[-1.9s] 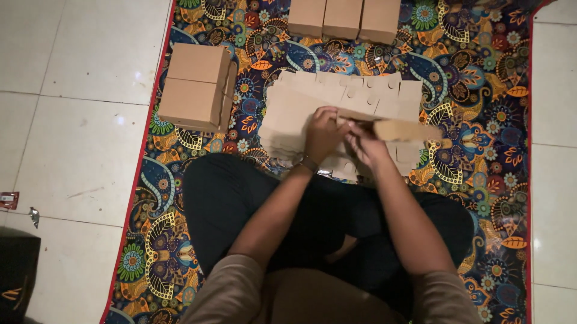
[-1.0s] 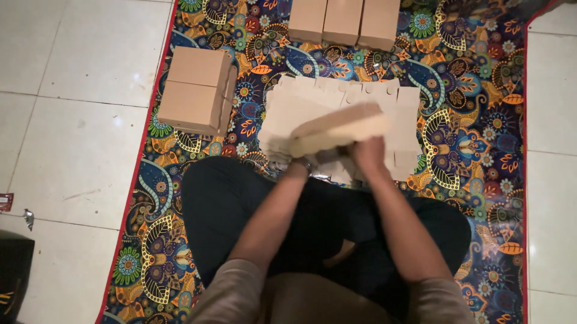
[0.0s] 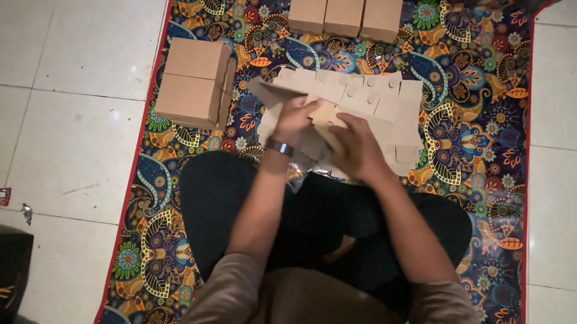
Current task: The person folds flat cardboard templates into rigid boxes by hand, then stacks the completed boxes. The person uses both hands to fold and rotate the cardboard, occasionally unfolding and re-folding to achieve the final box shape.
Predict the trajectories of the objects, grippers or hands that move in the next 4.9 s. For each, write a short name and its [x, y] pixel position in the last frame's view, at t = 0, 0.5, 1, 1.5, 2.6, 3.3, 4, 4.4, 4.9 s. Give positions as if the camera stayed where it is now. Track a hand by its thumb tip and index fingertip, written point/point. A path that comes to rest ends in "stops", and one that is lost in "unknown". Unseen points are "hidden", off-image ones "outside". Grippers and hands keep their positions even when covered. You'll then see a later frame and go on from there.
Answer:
brown cardboard box with scalloped lid: [317, 117] [317, 122] [329, 116] [331, 124] [333, 125] [330, 129] [329, 134] [326, 135] [366, 109]
left hand: [322, 99]/[317, 98] [325, 101]/[324, 97] [351, 127]/[346, 131] [345, 123]/[344, 133] [344, 132]/[345, 125] [337, 129]/[339, 129] [337, 132]/[334, 132] [331, 128]/[329, 131] [324, 105]/[310, 95]
right hand: [338, 158]/[331, 129] [352, 141]/[349, 116] [358, 126]/[358, 122] [357, 125]/[354, 125] [351, 123]/[353, 124] [342, 136]/[350, 125] [350, 134]/[359, 124] [349, 138]/[359, 127] [400, 111]/[399, 110]

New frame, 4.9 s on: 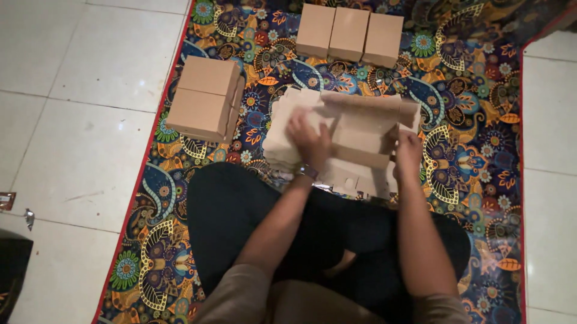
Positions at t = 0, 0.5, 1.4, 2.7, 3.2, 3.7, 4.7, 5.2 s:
brown cardboard box with scalloped lid: [365, 131] [348, 129] [364, 137] [382, 140] [385, 137] [345, 138] [337, 125] [334, 124]
left hand: [326, 124]/[313, 114] [322, 114]/[321, 109] [362, 128]/[361, 127] [373, 139]/[367, 118] [358, 127]/[363, 113] [314, 112]/[309, 97] [356, 129]/[356, 130] [352, 130]/[353, 133]
right hand: [397, 134]/[396, 132] [372, 144]/[376, 141] [368, 135]/[368, 136] [365, 137]/[365, 146] [365, 134]/[367, 138] [385, 128]/[385, 126] [369, 132]/[367, 125] [359, 134]/[357, 129]

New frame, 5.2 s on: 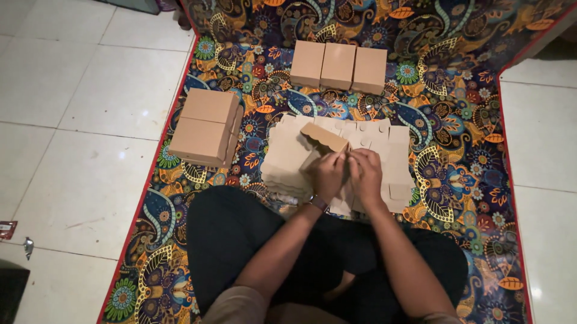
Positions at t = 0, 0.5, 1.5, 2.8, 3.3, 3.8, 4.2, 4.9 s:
brown cardboard box with scalloped lid: [326, 148] [335, 142] [342, 143] [341, 157] [345, 167] [340, 168] [335, 160] [336, 140]
left hand: [343, 154]/[344, 157] [345, 154]/[346, 154] [345, 153]/[342, 147] [320, 150]/[303, 125] [312, 162]/[319, 149] [322, 155]/[323, 151] [316, 164]/[316, 136] [320, 132]/[319, 116]
right hand: [350, 158]/[348, 153] [350, 158]/[349, 154] [351, 153]/[351, 152] [375, 154]/[388, 143] [373, 170]/[373, 147] [363, 184]/[363, 162] [352, 184]/[362, 161] [345, 167]/[357, 138]

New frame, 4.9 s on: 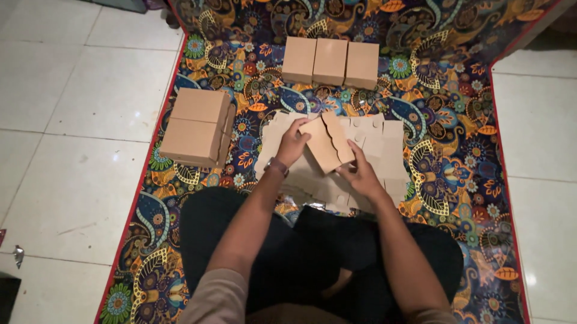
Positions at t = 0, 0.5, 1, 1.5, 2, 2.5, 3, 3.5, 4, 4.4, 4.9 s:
brown cardboard box with scalloped lid: [327, 142] [326, 144] [326, 148] [322, 150] [322, 148] [326, 140] [330, 139] [334, 137] [332, 154] stops
left hand: [311, 135]/[310, 120] [307, 137]/[309, 122] [304, 139]/[312, 125] [302, 137]/[303, 124] [317, 144]/[316, 134] [334, 161]/[330, 150] [339, 158]/[333, 151] [343, 157]/[340, 148] [338, 157]/[337, 152] [338, 158]/[336, 151] [340, 159]/[340, 158]
right hand: [337, 169]/[348, 140] [336, 169]/[351, 141] [342, 166]/[351, 145] [337, 172]/[343, 148] [335, 171]/[341, 150] [342, 164]/[346, 147] [341, 164]/[345, 147] [342, 164]/[362, 143] [343, 160]/[345, 158] stops

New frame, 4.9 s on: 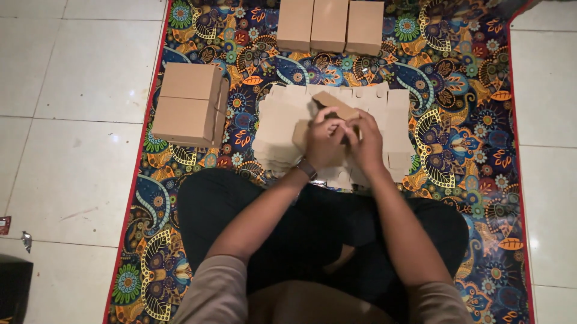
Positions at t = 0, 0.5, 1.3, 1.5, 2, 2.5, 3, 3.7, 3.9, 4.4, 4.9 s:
brown cardboard box with scalloped lid: [334, 121] [340, 123] [335, 135] [339, 138] [342, 147] [340, 146] [340, 137] [336, 136] [333, 131] [332, 124] [336, 115]
left hand: [345, 128]/[345, 126] [340, 122]/[341, 121] [308, 125]/[305, 100] [307, 129]/[313, 115] [307, 142]/[318, 126] [319, 148]/[321, 140] [325, 144]/[315, 124] [330, 149]/[315, 124] [324, 141]/[305, 123] [323, 133]/[306, 116] [325, 131]/[319, 119]
right hand: [346, 128]/[349, 126] [352, 127]/[363, 116] [363, 137]/[369, 110] [371, 142]/[367, 119] [371, 146]/[365, 133] [368, 159]/[367, 141] [359, 144]/[370, 141] [352, 142]/[367, 125] [357, 134]/[365, 129] [350, 137]/[357, 131] [352, 132]/[353, 132]

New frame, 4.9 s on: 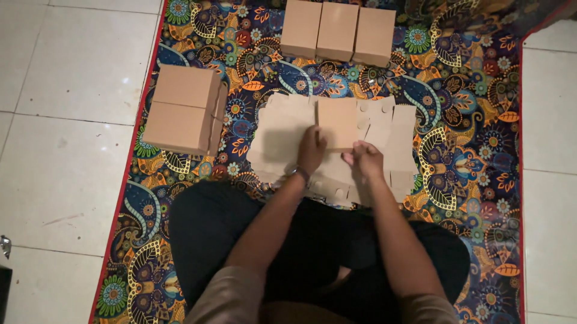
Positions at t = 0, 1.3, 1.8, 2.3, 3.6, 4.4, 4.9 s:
brown cardboard box with scalloped lid: [337, 124] [375, 18] stops
flat cardboard box template: [293, 144] [293, 144] [293, 144] [293, 144] [376, 115] [358, 138] [343, 138]
left hand: [325, 140]/[320, 127] [340, 166]/[334, 134] [341, 165]/[335, 134] [336, 184]/[344, 152] [317, 140]/[307, 128] [324, 155]/[314, 151] [313, 154]/[310, 150]
right hand: [353, 143]/[354, 142] [397, 36]/[393, 45] [395, 33]/[397, 41] [377, 140]/[386, 139] [396, 147]/[409, 138] [385, 148]/[404, 156] [380, 163]/[378, 156]

